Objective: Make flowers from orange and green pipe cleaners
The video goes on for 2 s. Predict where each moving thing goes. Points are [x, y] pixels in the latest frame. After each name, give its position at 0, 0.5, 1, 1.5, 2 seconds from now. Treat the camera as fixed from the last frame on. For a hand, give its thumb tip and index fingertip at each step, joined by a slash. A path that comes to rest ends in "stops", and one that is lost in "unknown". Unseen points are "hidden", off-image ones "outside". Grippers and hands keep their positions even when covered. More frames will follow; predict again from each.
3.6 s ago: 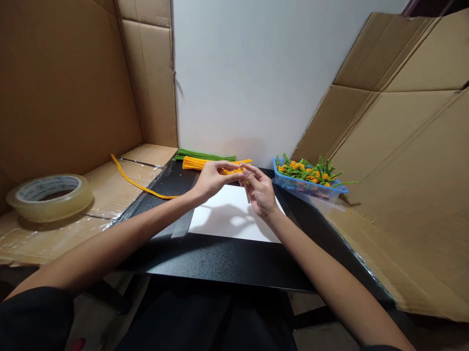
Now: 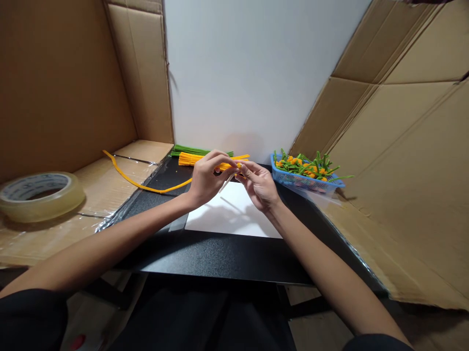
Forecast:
thin wooden stick: [229, 179] [231, 185] [230, 186] [230, 189] [231, 193]
left hand: [242, 168]/[236, 168] [239, 171]/[235, 167] [236, 166]/[235, 169] [241, 169]/[232, 170] [249, 173]/[246, 179]
right hand: [240, 165]/[238, 162] [238, 167]/[237, 165] [238, 167]/[235, 166] [243, 169]/[243, 171] [246, 168]/[242, 170]

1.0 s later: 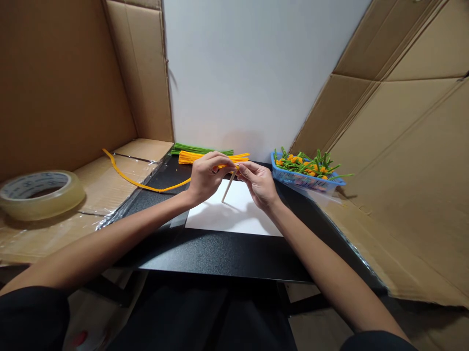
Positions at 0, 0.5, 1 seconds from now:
left hand: [236, 164]/[235, 167] [241, 167]/[232, 168] [249, 171]/[246, 177]

